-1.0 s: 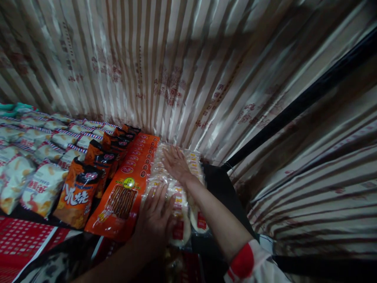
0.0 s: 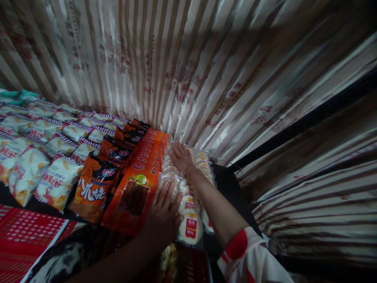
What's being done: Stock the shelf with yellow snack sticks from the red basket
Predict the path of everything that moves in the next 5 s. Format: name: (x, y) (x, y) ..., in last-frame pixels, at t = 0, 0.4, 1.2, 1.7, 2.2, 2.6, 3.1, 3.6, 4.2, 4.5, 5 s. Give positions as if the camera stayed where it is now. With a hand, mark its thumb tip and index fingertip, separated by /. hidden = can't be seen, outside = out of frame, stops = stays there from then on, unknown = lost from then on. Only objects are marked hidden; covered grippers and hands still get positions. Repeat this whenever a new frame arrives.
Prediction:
left hand: (180, 213)/(183, 195) (160, 200)/(162, 189) (168, 222)/(157, 195) (173, 229)/(172, 202) (188, 267)/(189, 245) (190, 265)/(192, 246) (187, 258)/(191, 240) (199, 262)/(200, 241) (197, 259)/(203, 242) (201, 262)/(208, 244) (209, 260)/(214, 239)
right hand: (171, 152)/(173, 144) (179, 185)/(180, 167) (173, 221)/(180, 197) (186, 228)/(196, 206) (193, 250)/(194, 230) (195, 249)/(196, 231) (196, 254)/(195, 235) (212, 250)/(211, 230) (213, 244)/(213, 225) (229, 233)/(222, 219) (223, 203)/(217, 191)

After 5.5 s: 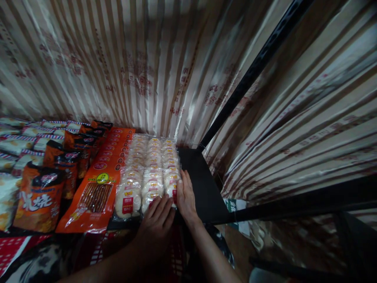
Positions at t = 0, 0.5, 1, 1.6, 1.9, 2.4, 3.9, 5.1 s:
left hand: (172, 227)/(176, 210) (157, 227)/(165, 211) (124, 226)/(133, 205) (136, 209)/(125, 185) (132, 206)/(128, 184) (133, 200)/(128, 178) (164, 227)/(165, 207) (171, 228)/(176, 209)
right hand: (180, 181)/(181, 171) (178, 185)/(179, 171) (150, 203)/(144, 195) (147, 206)/(145, 189) (147, 205)/(144, 189) (147, 205)/(145, 189) (167, 205)/(159, 199) (179, 183)/(182, 173)

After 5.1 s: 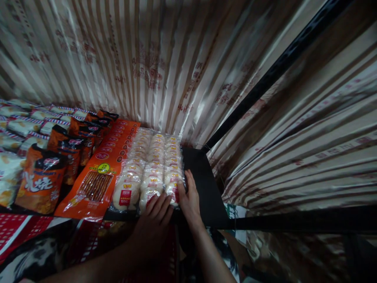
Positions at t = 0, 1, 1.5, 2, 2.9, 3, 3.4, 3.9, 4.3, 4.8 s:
right hand: (180, 182)/(184, 172) (178, 179)/(185, 169) (181, 174)/(184, 165) (185, 166)/(182, 159) (188, 154)/(181, 149) (189, 153)/(182, 149) (188, 146)/(181, 144) (188, 140)/(177, 138) (184, 138)/(175, 137) (186, 137)/(176, 135)

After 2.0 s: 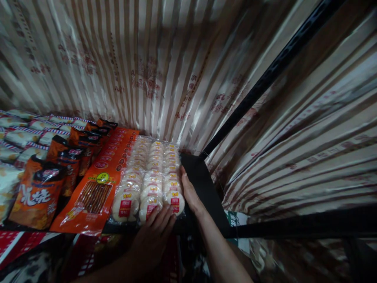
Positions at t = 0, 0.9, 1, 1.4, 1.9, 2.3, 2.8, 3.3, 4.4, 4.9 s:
left hand: (163, 236)/(176, 217) (168, 233)/(177, 216) (168, 232)/(177, 216) (171, 233)/(177, 215) (171, 233)/(177, 214) (171, 233)/(177, 215) (171, 233)/(177, 216) (172, 233)/(176, 216) (172, 237)/(177, 221) unknown
right hand: (185, 173)/(181, 166) (187, 161)/(180, 156) (188, 160)/(181, 156) (186, 153)/(179, 151) (186, 148)/(175, 146) (182, 146)/(173, 145) (184, 144)/(174, 143) (186, 146)/(176, 143) (193, 156)/(182, 152) (191, 152)/(181, 148)

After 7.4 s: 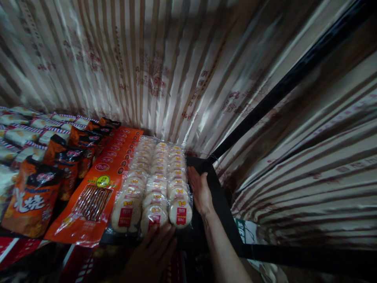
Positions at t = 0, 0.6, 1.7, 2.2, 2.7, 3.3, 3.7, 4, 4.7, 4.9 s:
left hand: (166, 257)/(176, 241) (168, 260)/(180, 241) (167, 262)/(180, 243) (152, 266)/(167, 244) (151, 263)/(164, 242) (122, 228)/(130, 208) (120, 222)/(126, 203) (122, 217)/(125, 197) (130, 212)/(126, 190) (128, 212)/(125, 191)
right hand: (206, 172)/(190, 166) (213, 180)/(196, 172) (208, 191)/(194, 181) (207, 188)/(194, 180) (205, 194)/(200, 181) (160, 212)/(164, 194) (154, 213)/(159, 190) stops

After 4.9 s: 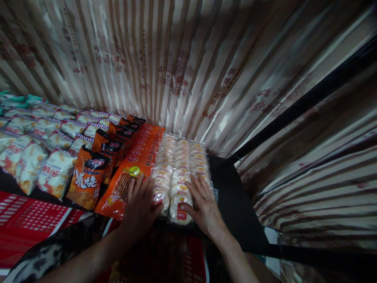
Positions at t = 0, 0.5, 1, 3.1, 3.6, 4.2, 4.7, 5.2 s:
bunch of yellow wrapped snack sticks: hidden hidden hidden hidden hidden hidden (142, 260) (156, 271)
left hand: (159, 201)/(156, 181) (160, 211)/(162, 192) (167, 239)/(180, 221) (150, 234)/(150, 232) unknown
right hand: (182, 205)/(186, 183) (181, 205)/(187, 184) (187, 205)/(196, 181) (156, 267)/(152, 263) (157, 258)/(154, 250) (152, 256)/(147, 251) (152, 258)/(150, 264) (166, 260)/(162, 256)

